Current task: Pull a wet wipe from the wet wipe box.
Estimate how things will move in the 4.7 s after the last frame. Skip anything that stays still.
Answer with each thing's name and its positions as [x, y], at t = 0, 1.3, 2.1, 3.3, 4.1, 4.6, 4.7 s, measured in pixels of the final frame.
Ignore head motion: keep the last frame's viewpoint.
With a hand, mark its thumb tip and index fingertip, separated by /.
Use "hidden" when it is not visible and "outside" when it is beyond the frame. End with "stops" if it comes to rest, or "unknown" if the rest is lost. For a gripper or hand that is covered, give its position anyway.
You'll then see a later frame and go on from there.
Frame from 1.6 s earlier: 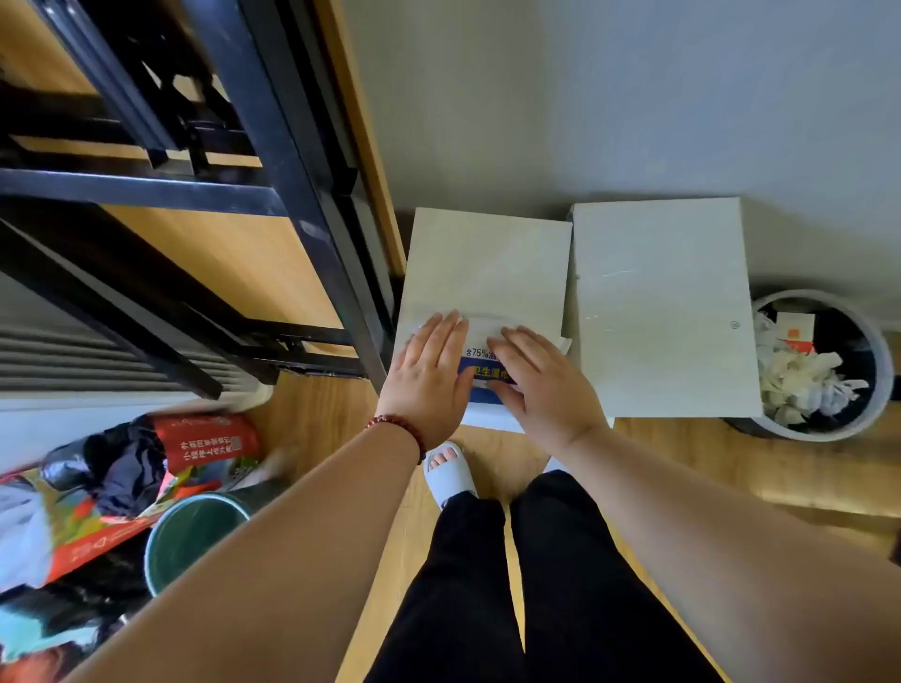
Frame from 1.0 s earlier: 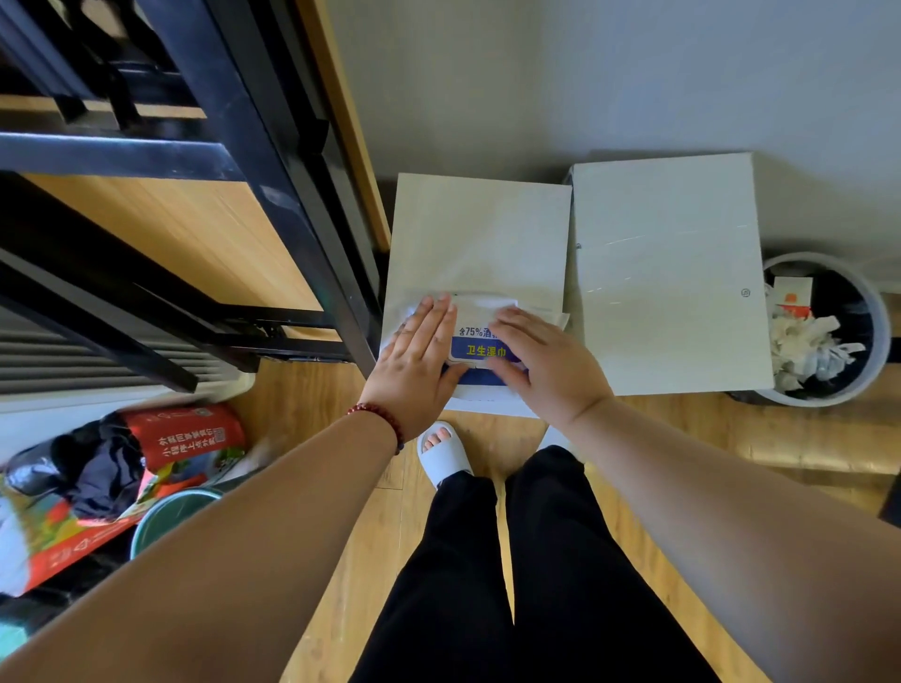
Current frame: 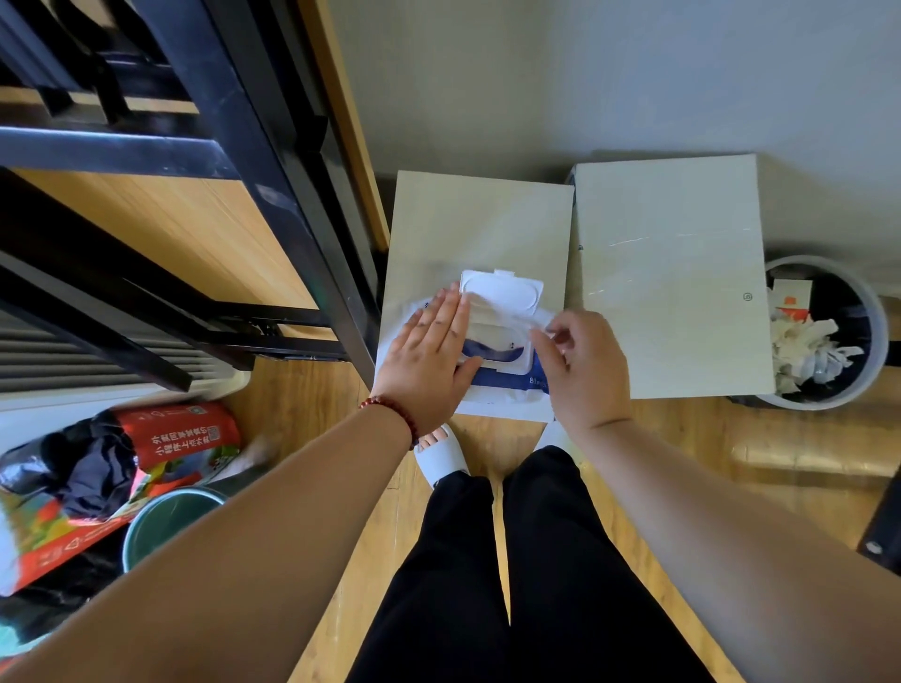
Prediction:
blue and white wet wipe pack with flip lid: [490, 358] [478, 353] [473, 361] stops
left hand: [471, 343]/[455, 281] [471, 333]/[449, 283] [451, 339]/[443, 285] stops
right hand: [534, 330]/[548, 335] [479, 364]/[481, 371] [478, 348]/[480, 351] [490, 345]/[494, 347] [495, 342]/[493, 344] [491, 337]/[484, 333] [494, 329]/[488, 324]

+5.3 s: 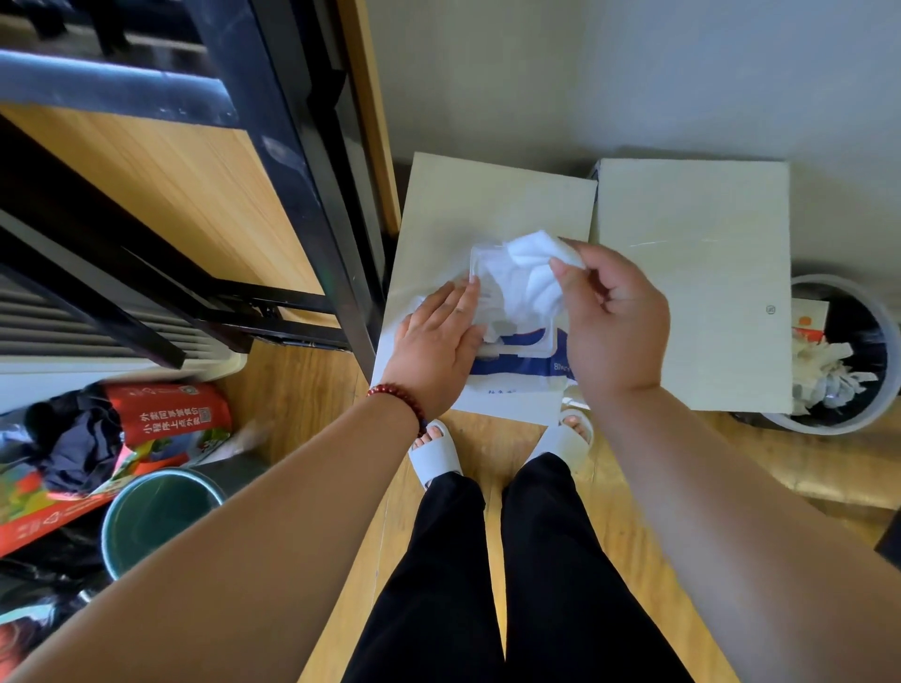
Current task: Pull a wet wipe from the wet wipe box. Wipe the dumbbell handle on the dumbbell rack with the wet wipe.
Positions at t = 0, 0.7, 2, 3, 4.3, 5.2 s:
blue and white wet wipe pack with flip lid: [493, 352] [511, 347] stops
white wet wipe: [535, 273] [615, 284] outside outside outside outside
left hand: [472, 317]/[469, 273] [544, 256]/[551, 175] outside outside outside outside
right hand: [564, 260]/[552, 251] [654, 344]/[646, 274] outside outside outside outside

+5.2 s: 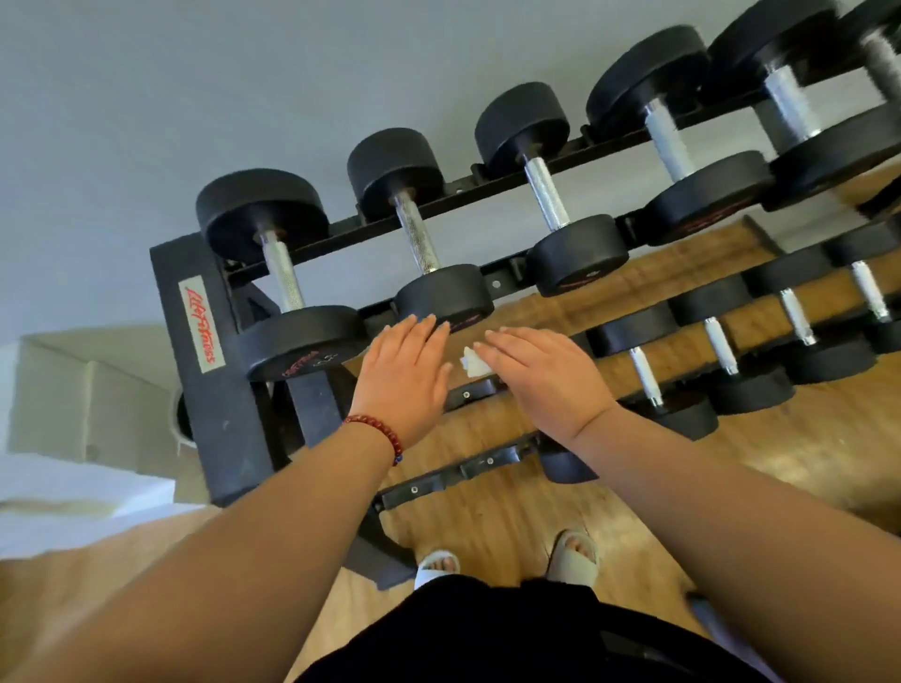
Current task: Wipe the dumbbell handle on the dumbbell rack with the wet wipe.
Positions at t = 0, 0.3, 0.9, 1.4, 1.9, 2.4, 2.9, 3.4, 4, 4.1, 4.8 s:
white wet wipe: [474, 362] [446, 340] [327, 302] [268, 272] [263, 273] [260, 276] [262, 285] [259, 263] [261, 273] [258, 264] [267, 287]
left hand: [447, 360]/[438, 318] [418, 354]/[400, 316] [270, 319]/[246, 287] [231, 300]/[211, 274] [233, 291]/[212, 273] [234, 295]/[223, 282] [236, 295]/[225, 283] [235, 295]/[225, 284] [235, 298]/[224, 286] [235, 302]/[222, 290] [239, 310]/[237, 303]
right hand: [516, 388]/[484, 348] [499, 354]/[456, 321] [352, 296]/[319, 274] [297, 277]/[265, 254] [302, 271]/[255, 254] [278, 277]/[256, 272] [285, 282]/[258, 280] [293, 259]/[254, 251] [292, 262]/[256, 261] [292, 259]/[256, 254] [291, 279]/[264, 290]

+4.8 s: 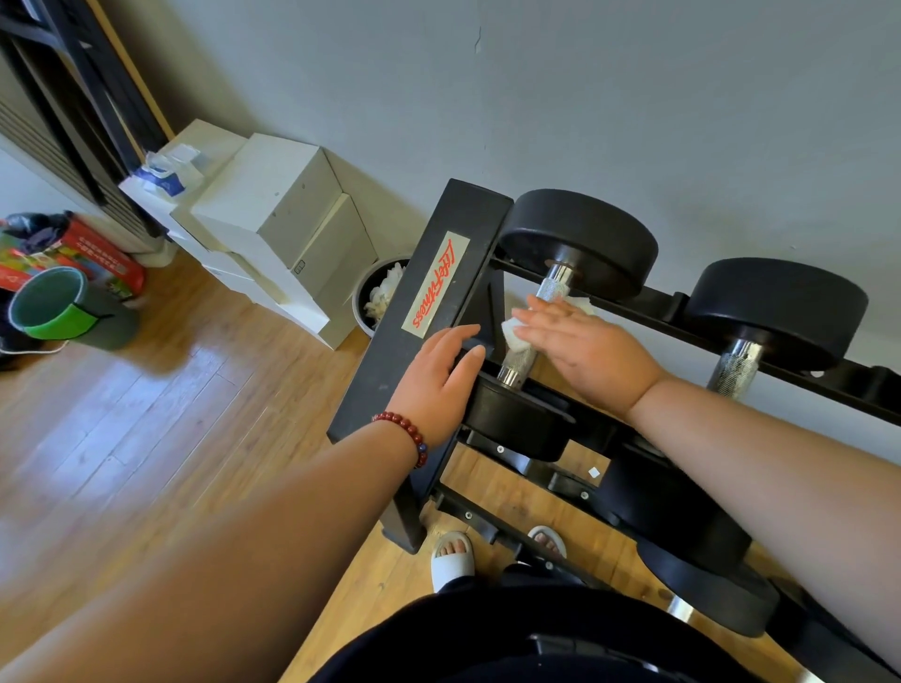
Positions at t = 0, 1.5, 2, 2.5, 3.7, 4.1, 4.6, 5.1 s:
white wet wipe: [518, 331] [521, 352] [525, 341] [523, 348] [543, 311] [555, 290] [546, 301] [545, 306]
right hand: [547, 346]/[513, 329] [513, 353]/[545, 331] [511, 344]/[524, 336] [513, 346]/[522, 337] [529, 307]/[540, 308] [543, 283]/[554, 288] [533, 300]/[537, 307] [534, 292]/[543, 305]

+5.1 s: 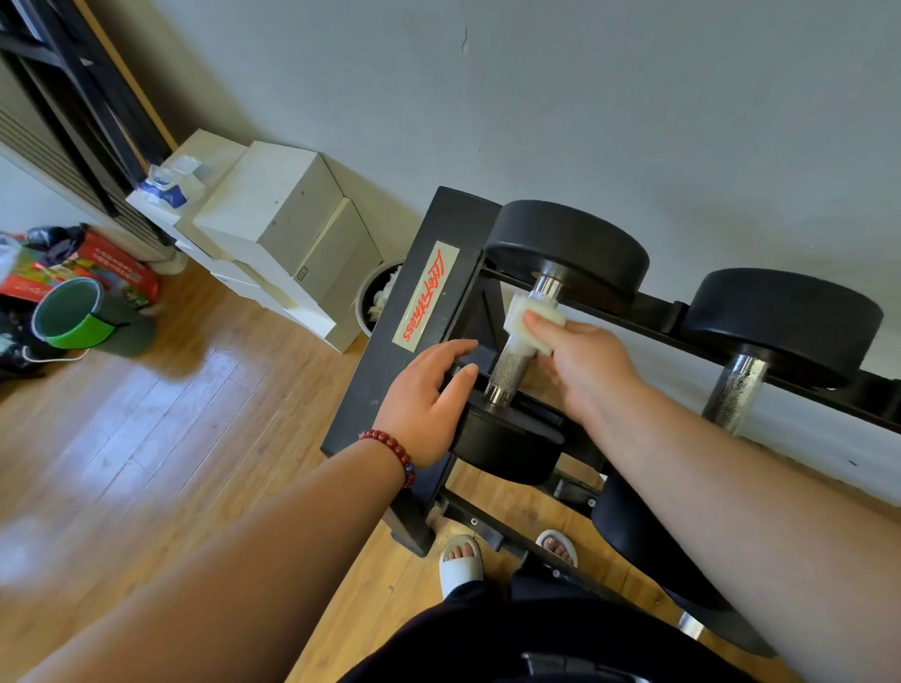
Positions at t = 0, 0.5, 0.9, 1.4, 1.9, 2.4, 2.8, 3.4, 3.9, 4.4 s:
white wet wipe: [532, 323] [544, 295] [535, 338] [547, 349] [555, 334] [561, 312] [555, 319] [546, 350] [536, 388] [510, 357]
left hand: [467, 362]/[475, 337] [467, 361]/[476, 338] [466, 361]/[474, 337] [466, 361]/[475, 339] [466, 361]/[479, 343] [465, 362]/[481, 344] [464, 362]/[480, 344] [465, 360]/[481, 344] [464, 361]/[479, 344] [477, 330]/[479, 312]
right hand: [520, 307]/[530, 320] [527, 282]/[542, 292] [525, 326]/[537, 329] [532, 338]/[545, 346] [538, 337]/[536, 328] [544, 307]/[543, 298] [549, 309]/[545, 308] [538, 333]/[541, 333] [530, 374]/[523, 377] [526, 346]/[518, 337]

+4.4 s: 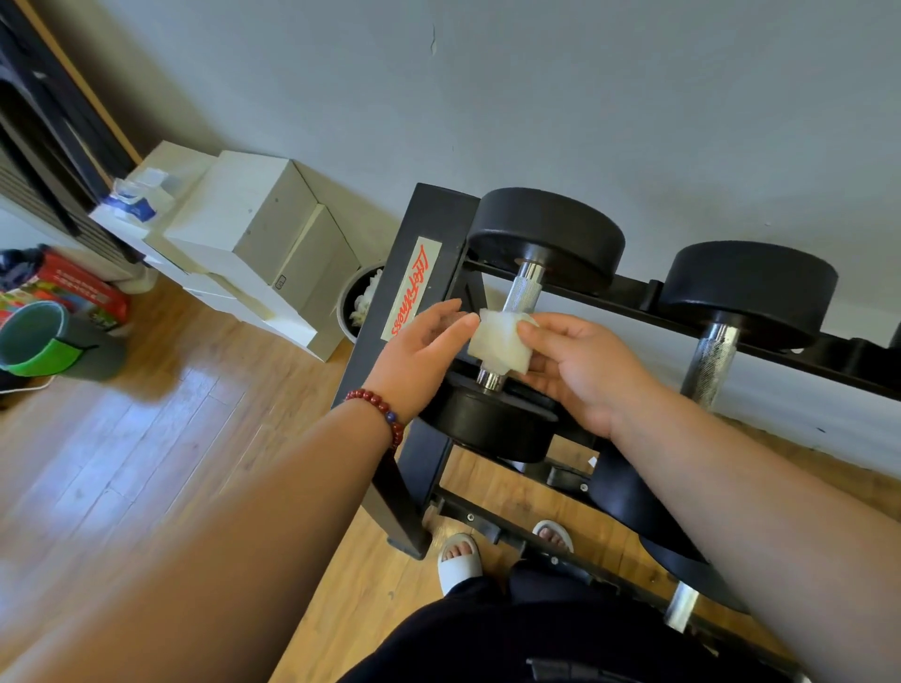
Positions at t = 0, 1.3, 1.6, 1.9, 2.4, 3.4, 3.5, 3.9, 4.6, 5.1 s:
white wet wipe: [501, 339] [474, 336] [478, 328] [484, 322] [470, 347] [471, 345] [478, 335] [482, 331] [487, 310] [496, 284]
left hand: [469, 315]/[468, 299] [475, 334]/[488, 337] [492, 335]/[504, 341] [501, 325]/[514, 328] [482, 349]/[492, 348] [483, 345]/[493, 347] [489, 336]/[498, 340] [492, 331]/[500, 335] [498, 310]/[504, 309] [505, 287]/[513, 287]
right hand: [516, 327]/[508, 319] [477, 348]/[508, 336] [437, 377]/[502, 327] [430, 388]/[505, 318] [434, 389]/[510, 320] [446, 400]/[487, 396] [441, 410]/[479, 391] stops

